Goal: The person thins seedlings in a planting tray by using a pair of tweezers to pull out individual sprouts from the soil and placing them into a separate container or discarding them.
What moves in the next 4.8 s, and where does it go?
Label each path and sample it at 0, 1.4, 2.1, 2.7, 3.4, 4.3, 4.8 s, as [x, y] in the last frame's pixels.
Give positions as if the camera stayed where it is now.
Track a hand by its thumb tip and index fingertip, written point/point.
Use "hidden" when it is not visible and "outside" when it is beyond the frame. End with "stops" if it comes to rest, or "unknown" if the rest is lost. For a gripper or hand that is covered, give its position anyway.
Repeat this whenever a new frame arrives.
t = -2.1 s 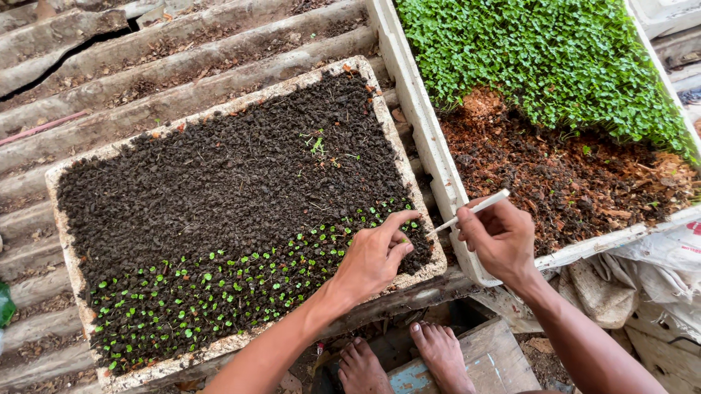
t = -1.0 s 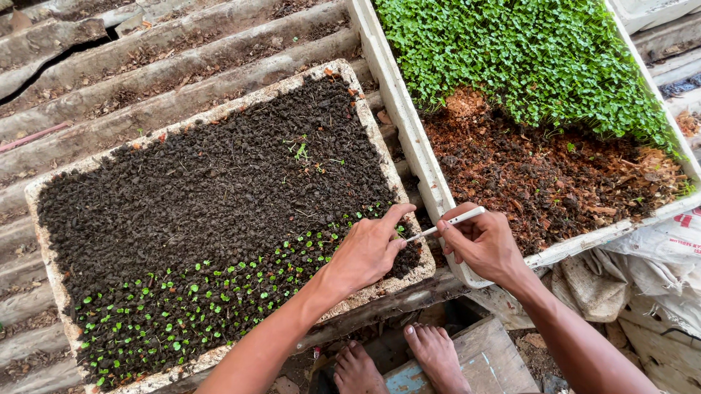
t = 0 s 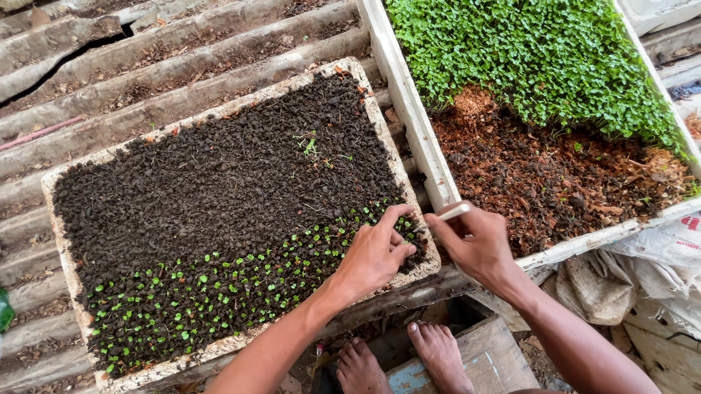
white pointed planting tool: [442, 218] [442, 228] [442, 226] [461, 225] [449, 243] [494, 247] [516, 251]
left hand: [411, 250]/[414, 212] [406, 252]/[410, 233] [407, 245]/[408, 248] [401, 240]/[401, 243] [403, 244]/[404, 243] [406, 274]/[402, 251] [428, 308]/[411, 261]
right hand: [432, 218]/[438, 223] [432, 230]/[438, 236] [428, 224]/[440, 230] [455, 223]/[457, 230] [443, 242]/[444, 246] [488, 244]/[491, 248] [506, 243]/[510, 250]

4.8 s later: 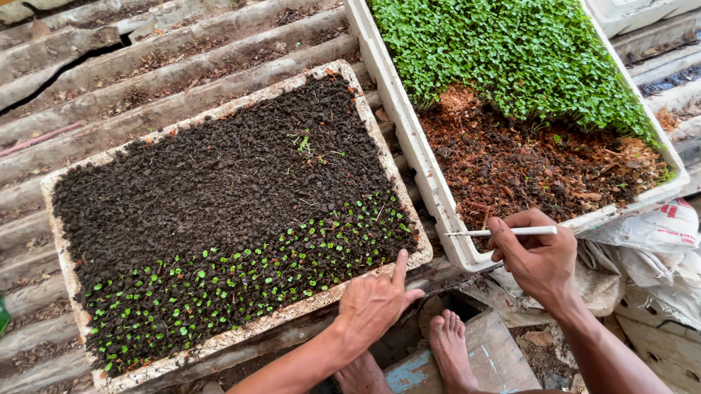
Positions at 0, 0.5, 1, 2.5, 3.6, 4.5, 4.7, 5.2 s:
white pointed planting tool: [501, 232] [492, 228] [566, 185] [443, 79] [469, 156] [428, 209] [416, 199] [420, 200]
small bunch of green seedlings: hidden hidden hidden hidden [443, 210] [392, 235] [388, 239] [385, 243]
left hand: [421, 295]/[404, 251] [420, 302]/[398, 256] [421, 297]/[395, 255] [417, 296]/[407, 285] [448, 227]/[435, 174] [397, 250]/[392, 217] [392, 251]/[393, 228] [391, 253]/[391, 247]
right hand: [491, 224]/[495, 232] [484, 222]/[487, 228] [581, 171]/[570, 184] [437, 111]/[431, 102] [455, 214]/[455, 204] [404, 243]/[400, 226] [398, 244]/[396, 230] [402, 246]/[402, 235]

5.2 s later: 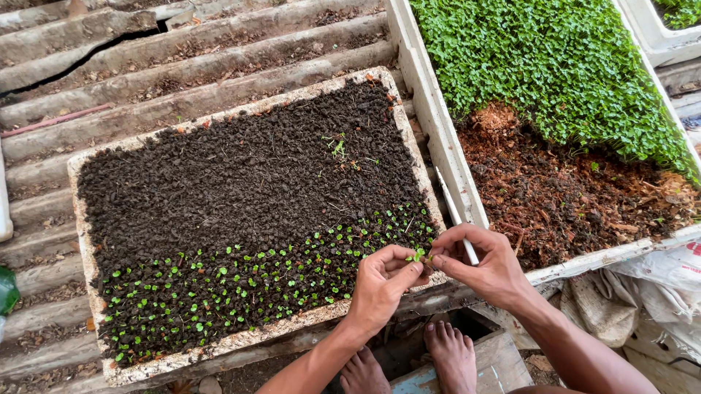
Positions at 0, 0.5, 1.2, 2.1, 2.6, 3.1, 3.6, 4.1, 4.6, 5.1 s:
white pointed planting tool: [457, 216] [449, 242] [486, 233] [466, 255] [452, 253] [484, 259] [452, 256] [447, 254] [445, 255] [456, 245]
small bunch of green seedlings: [416, 256] [361, 232] [362, 238] [383, 240] [397, 251] [416, 267] [422, 272] [384, 248] stops
left hand: [422, 267]/[421, 261] [370, 240]/[374, 236] [368, 247]/[369, 242] [389, 248]/[392, 245] [400, 259]/[402, 257] [420, 273]/[421, 269] [425, 279]/[428, 279] [387, 253]/[391, 251] stops
right hand: [434, 260]/[434, 249] [436, 275]/[425, 268] [505, 260]/[482, 224] [470, 245]/[457, 253] [443, 244]/[441, 258] [478, 264]/[470, 252] [440, 275]/[437, 264] [437, 267]/[432, 260] [445, 262]/[429, 249] [455, 236]/[448, 249]

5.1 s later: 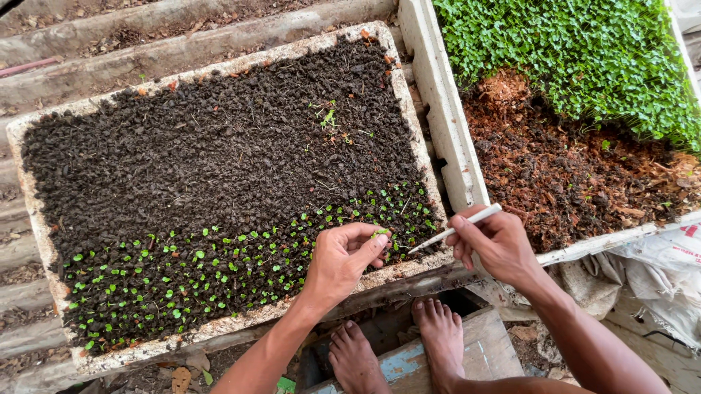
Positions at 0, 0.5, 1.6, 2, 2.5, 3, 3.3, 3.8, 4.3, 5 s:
white pointed planting tool: [455, 230] [438, 236] [451, 265] [487, 260] [482, 247] [484, 248] [490, 247] [472, 255] [454, 248] [504, 238]
small bunch of green seedlings: [380, 233] [387, 244] [391, 239] [419, 242] [425, 240] [428, 240] [426, 238] [426, 238] [421, 234] hidden
left hand: [383, 240]/[388, 238] [387, 251]/[390, 245] [397, 243]/[403, 240] [422, 251]/[429, 234] [424, 244]/[434, 226] [424, 247]/[437, 225] [420, 245]/[434, 214] [417, 239]/[429, 210] [419, 235]/[427, 223] [438, 244]/[440, 242]
right hand: [454, 220]/[446, 233] [432, 235]/[431, 240] [443, 264]/[445, 268] [486, 259]/[477, 261] [479, 243]/[474, 248] [483, 241]/[477, 247] [487, 241]/[482, 248] [470, 251]/[465, 254] [446, 245]/[443, 245] [494, 232]/[497, 240]

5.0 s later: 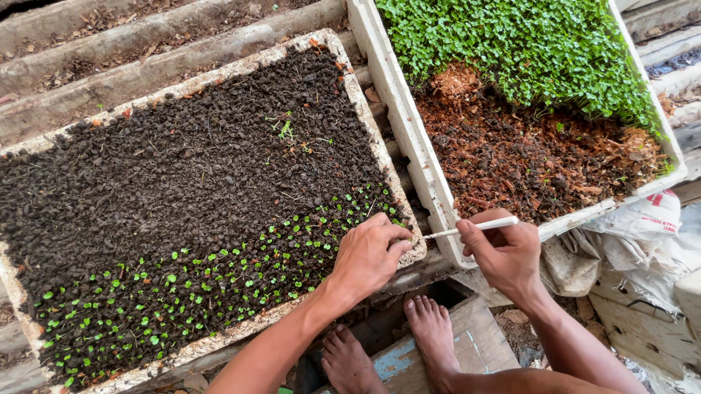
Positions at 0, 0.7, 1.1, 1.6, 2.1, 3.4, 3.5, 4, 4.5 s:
white pointed planting tool: [468, 229] [453, 221] [447, 219] [438, 217] [419, 223] [568, 87] [562, 97] [561, 88] [585, 96]
left hand: [405, 242]/[408, 239] [404, 230]/[407, 230] [399, 228]/[404, 228] [391, 227]/[396, 224] [388, 232]/[389, 227] [386, 326]/[377, 324] [385, 325]/[378, 322] [389, 326]/[378, 319] [393, 325]/[387, 316]
right hand: [458, 224]/[461, 232] [447, 220]/[445, 224] [442, 220]/[439, 222] [431, 219]/[431, 223] [407, 226]/[406, 225] [550, 112]/[547, 101] [546, 125]/[541, 112] [546, 121]/[544, 100] [562, 126]/[563, 110]

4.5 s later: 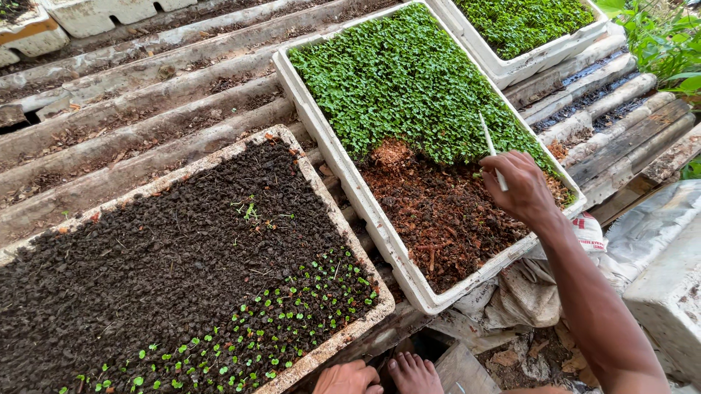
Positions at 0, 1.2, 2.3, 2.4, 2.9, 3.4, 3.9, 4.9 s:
white pointed planting tool: [493, 152] [463, 214] [473, 207] [471, 207] [468, 208] [480, 200] [505, 192] [428, 119]
small seedling clump with soil: hidden [466, 243] [459, 231] [458, 231] [454, 230] [451, 234] hidden hidden
left hand: [382, 390]/[375, 382] [459, 251]/[456, 240] [466, 245]/[458, 220] [465, 242]/[458, 222] [460, 238]/[455, 219] [448, 234]/[451, 225] [466, 242]/[475, 218] [458, 304]/[452, 304]
right hand: [483, 177]/[480, 164] [471, 252]/[452, 233] [471, 234]/[465, 227] [470, 235]/[464, 228] [467, 236]/[460, 228] [474, 228]/[472, 220] [495, 222]/[498, 213] [440, 137]/[436, 142]

